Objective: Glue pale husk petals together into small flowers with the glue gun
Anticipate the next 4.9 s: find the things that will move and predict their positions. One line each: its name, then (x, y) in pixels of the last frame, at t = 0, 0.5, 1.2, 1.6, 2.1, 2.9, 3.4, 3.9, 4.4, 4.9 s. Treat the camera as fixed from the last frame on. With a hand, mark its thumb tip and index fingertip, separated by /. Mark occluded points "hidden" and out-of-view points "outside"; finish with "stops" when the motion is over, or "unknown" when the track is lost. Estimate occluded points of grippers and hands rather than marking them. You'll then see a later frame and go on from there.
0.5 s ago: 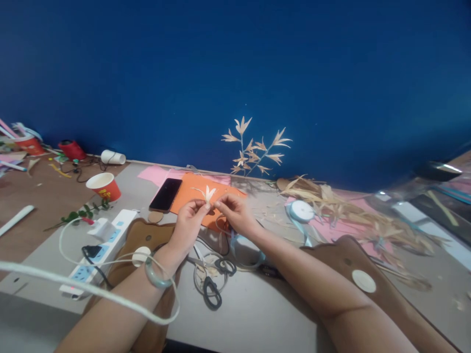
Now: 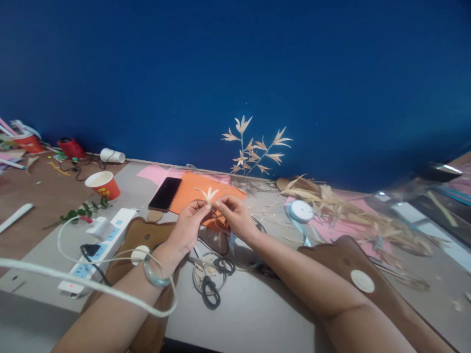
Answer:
small pale husk flower: (210, 196) (209, 196) (210, 195) (214, 198) (217, 201) (220, 203) (219, 202) (218, 202) stops
left hand: (213, 204)/(209, 207) (214, 203)/(209, 206) (213, 205)/(209, 208) (215, 205)/(215, 207) (221, 212)/(221, 215) (221, 214)/(223, 213) (222, 213)/(222, 213) (220, 212)/(220, 216) (214, 208)/(215, 210) (214, 209)/(214, 213)
right hand: (215, 202)/(215, 207) (214, 202)/(215, 206) (212, 205)/(215, 210) (223, 200)/(223, 206) (223, 204)/(222, 207) (222, 208)/(223, 209) (222, 207)/(222, 210) (221, 207)/(225, 210) (230, 195)/(239, 200) (215, 209)/(221, 212)

